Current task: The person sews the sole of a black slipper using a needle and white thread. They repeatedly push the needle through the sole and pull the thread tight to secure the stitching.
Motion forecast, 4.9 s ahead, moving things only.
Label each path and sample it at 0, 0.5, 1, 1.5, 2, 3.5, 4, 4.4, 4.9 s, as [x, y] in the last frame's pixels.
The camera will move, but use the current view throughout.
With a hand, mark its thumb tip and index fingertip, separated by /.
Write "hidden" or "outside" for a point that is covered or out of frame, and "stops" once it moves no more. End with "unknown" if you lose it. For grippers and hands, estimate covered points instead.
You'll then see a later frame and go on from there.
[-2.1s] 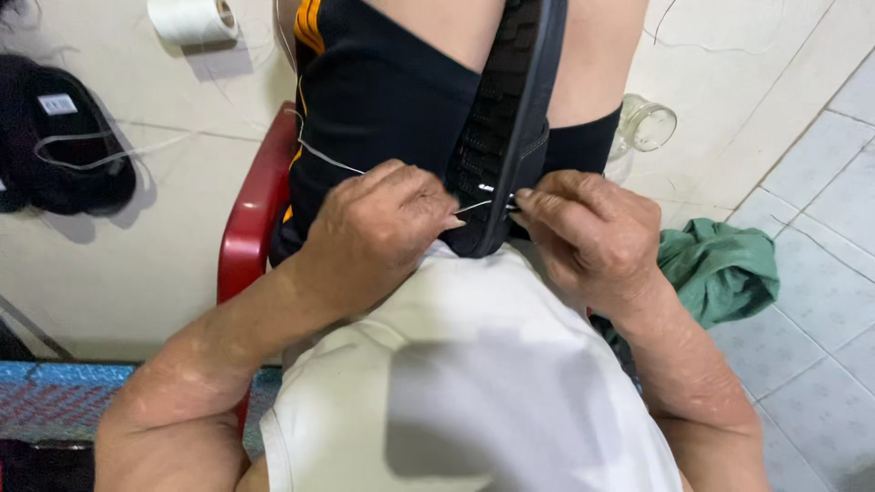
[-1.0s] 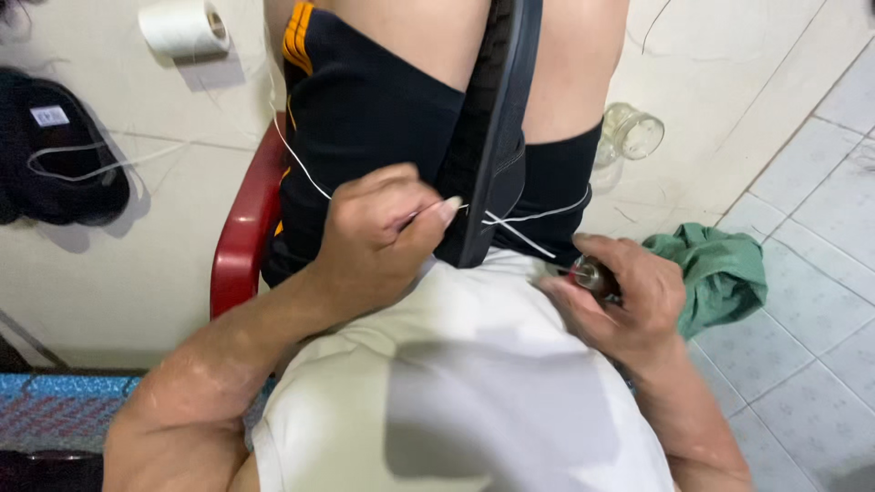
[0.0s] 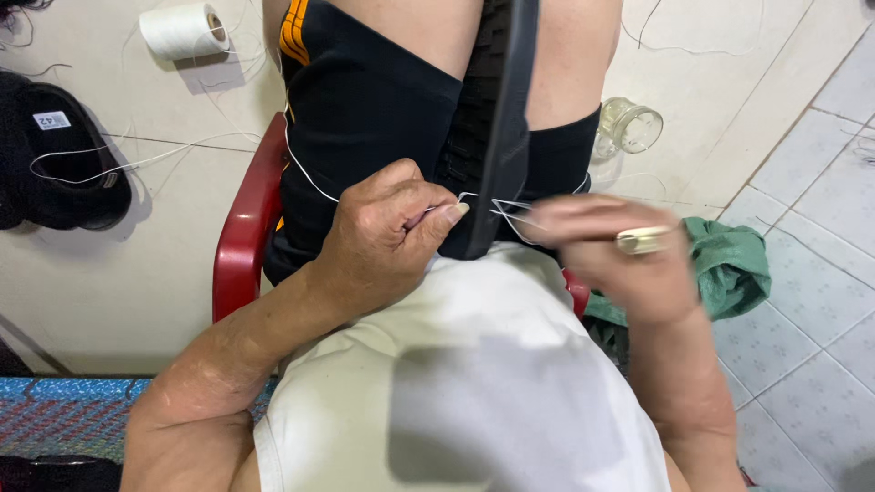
black slipper with treaded sole: [498, 126] [498, 126] [497, 124] [497, 124] [497, 124] [498, 123] [498, 115] [515, 108] [500, 109]
wooden-handled sewing awl: [637, 241] [629, 243] [621, 245] [613, 247] [632, 195] [503, 190] [504, 187] [547, 217] [565, 249]
white sewing thread: [489, 201] [501, 203] [475, 192] [511, 207] [495, 191] [467, 188] [457, 196] [483, 193] [494, 184]
left hand: [459, 202]/[454, 205] [465, 204]/[448, 220] [319, 111]/[276, 75] [446, 158]/[454, 180] [389, 104]/[396, 132] [471, 218]/[462, 163] [446, 178]/[451, 163] [474, 190]/[469, 176] [453, 176]/[429, 204]

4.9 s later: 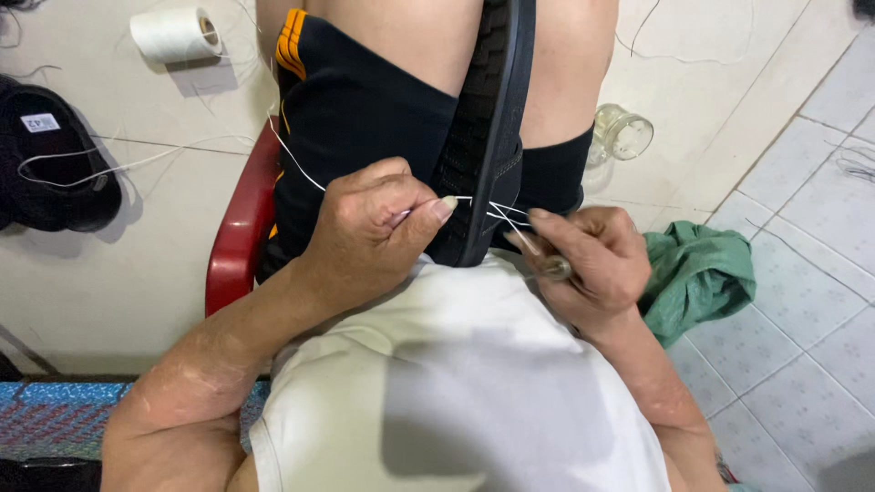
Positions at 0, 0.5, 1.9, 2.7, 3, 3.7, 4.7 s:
wooden-handled sewing awl: [555, 267] [573, 287] hidden [630, 200] [635, 221] [521, 208] [505, 192]
white sewing thread: [487, 204] [492, 205] [480, 196] [511, 209] [498, 206] [505, 208] [464, 211]
left hand: [446, 199]/[422, 224] [452, 197]/[422, 227] [287, 108]/[261, 28] [500, 119]/[460, 145] [333, 103]/[348, 139] [499, 248]/[487, 161] [463, 226]/[439, 226]
right hand: [520, 230]/[545, 212] [517, 266]/[524, 264] [823, 314]/[838, 301] [576, 219]/[569, 234] [607, 236]/[612, 169] [524, 225]/[531, 212] [508, 200]/[510, 200]

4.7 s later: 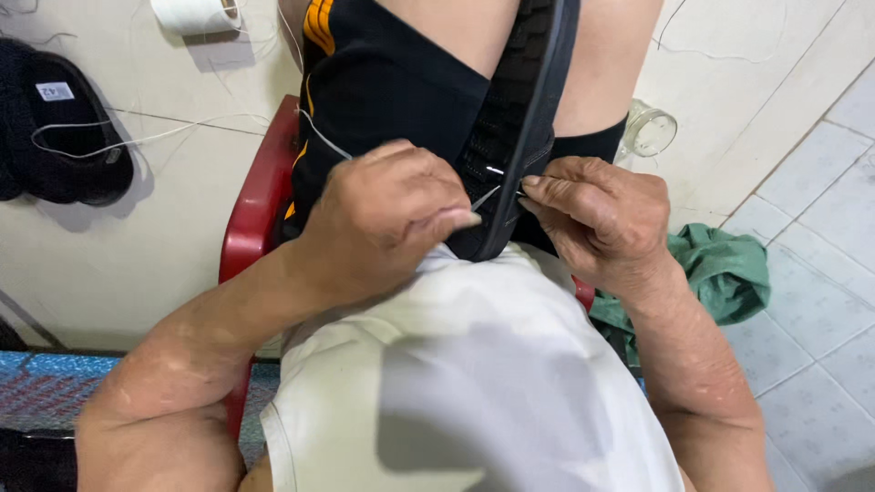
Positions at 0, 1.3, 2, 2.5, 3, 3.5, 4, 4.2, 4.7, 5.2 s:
wooden-handled sewing awl: [526, 182] [597, 236] [618, 238] [626, 244] [633, 251] [642, 258] [646, 195] [675, 208] [540, 189] [574, 197]
white sewing thread: [485, 198] [497, 179] [514, 185] [516, 197] [489, 187] [513, 197] [480, 192] [485, 183] stops
left hand: [485, 213]/[459, 212] [473, 177]/[455, 199] [480, 189]/[472, 195] [493, 195]/[474, 205] [294, 80]/[285, 82] [490, 179]/[483, 206] [445, 88]/[434, 134] [338, 89]/[346, 107] [526, 224]/[513, 144] [526, 223]/[514, 142]
right hand: [529, 191]/[531, 190] [548, 206]/[560, 197] [573, 216]/[586, 186] unknown

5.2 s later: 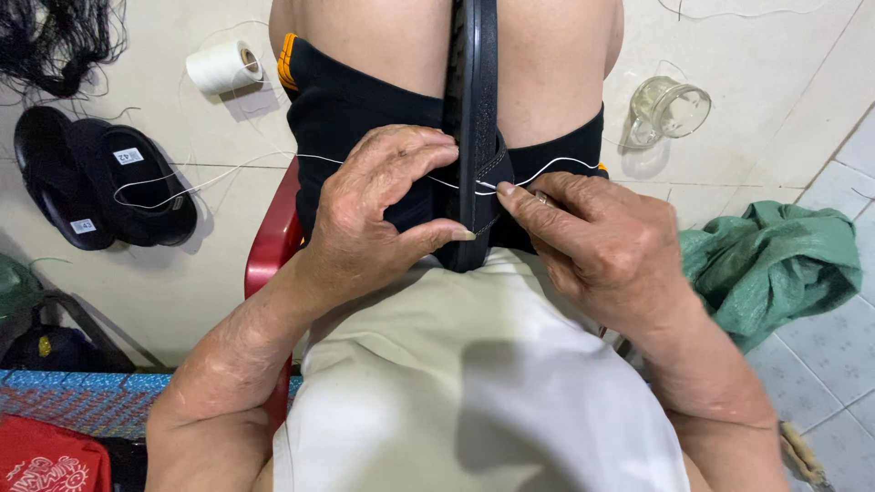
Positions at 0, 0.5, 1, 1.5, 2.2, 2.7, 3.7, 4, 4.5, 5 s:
black slipper with treaded sole: [476, 133] [470, 132] [469, 130] [486, 121] [461, 120] [471, 115] [479, 117] [479, 117] [479, 117] [469, 123]
wooden-handled sewing awl: [530, 197] [470, 178] [492, 179] [490, 181] [581, 231] [605, 260] [678, 229] [693, 223] [627, 131] [560, 183]
white sewing thread: [476, 193] [476, 193] [448, 199] [466, 200] [475, 186] [476, 185] [502, 174] [484, 175] [482, 172] [458, 207]
left hand: [479, 229]/[452, 153] [464, 232]/[438, 146] [387, 214]/[401, 217] [442, 192]/[439, 190] [402, 180]/[399, 203] [422, 183]/[420, 201] [250, 66]/[231, 111] [437, 210]/[423, 171] [475, 87]/[437, 131] [493, 243]/[442, 120]
right hand: [534, 204]/[501, 193] [485, 186]/[481, 188] [510, 188]/[503, 184] [506, 195]/[504, 188] [517, 210]/[545, 189] [532, 250]/[550, 261] outside [669, 198]/[684, 204] [556, 167]/[557, 182] [519, 155]/[528, 167]

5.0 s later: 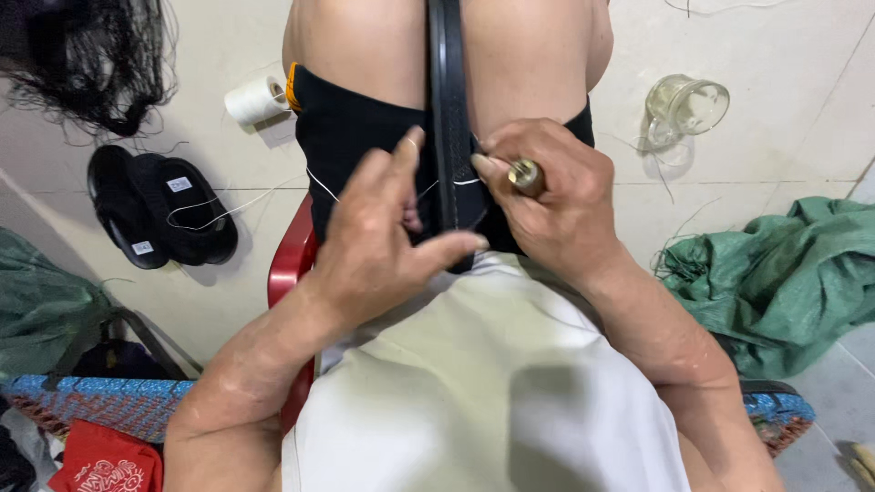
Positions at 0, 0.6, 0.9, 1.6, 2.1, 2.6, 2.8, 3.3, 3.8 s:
black slipper with treaded sole: [448, 128] [397, 141] [437, 148] [452, 146] [453, 147] [460, 120] [452, 110] [466, 97] [453, 91]
wooden-handled sewing awl: [524, 175] [468, 222] [501, 242] [474, 232] [480, 220] [461, 208] [465, 203] [455, 201] [577, 236]
white sewing thread: [458, 182] [458, 182] [458, 182] [458, 182] [458, 182] [434, 211] [412, 223] [449, 198] [469, 200]
left hand: [474, 237]/[417, 126] [464, 254]/[413, 191] [466, 271]/[447, 222] [437, 262]/[400, 203] [446, 239]/[414, 184] [402, 217]/[393, 209] [376, 251]/[384, 243] [424, 208]/[427, 200] [412, 199]/[415, 207]
right hand: [481, 150]/[493, 162] [424, 213]/[445, 222] [456, 222]/[465, 233] [498, 244]/[481, 236] [491, 226]/[461, 227] [482, 210]/[465, 212] [483, 206]/[473, 208] [464, 211]/[462, 203] [558, 238]/[561, 213]

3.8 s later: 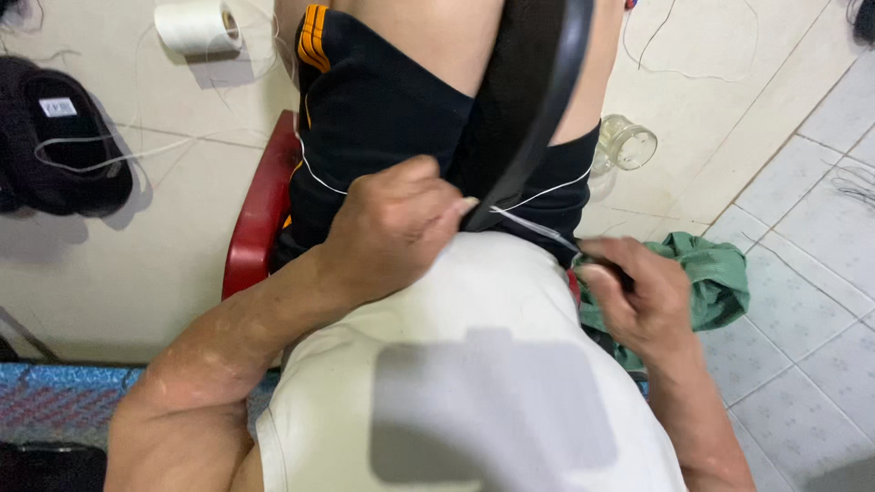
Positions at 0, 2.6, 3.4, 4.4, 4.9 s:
black slipper with treaded sole: [525, 104] [515, 140] [515, 140] [511, 163] [513, 159]
wooden-handled sewing awl: [596, 261] [729, 304] [617, 226] [543, 233] [534, 213]
white sewing thread: [495, 209] [472, 200] [508, 211] [493, 209] [493, 209]
left hand: [465, 204]/[461, 212] [438, 146]/[419, 28] [526, 38]/[497, 101] [500, 238]/[496, 188] [504, 244]/[496, 177]
right hand: [578, 260]/[584, 237] [705, 292]/[721, 286] [560, 234]/[563, 255] [555, 233]/[542, 234] [524, 208]/[517, 217]

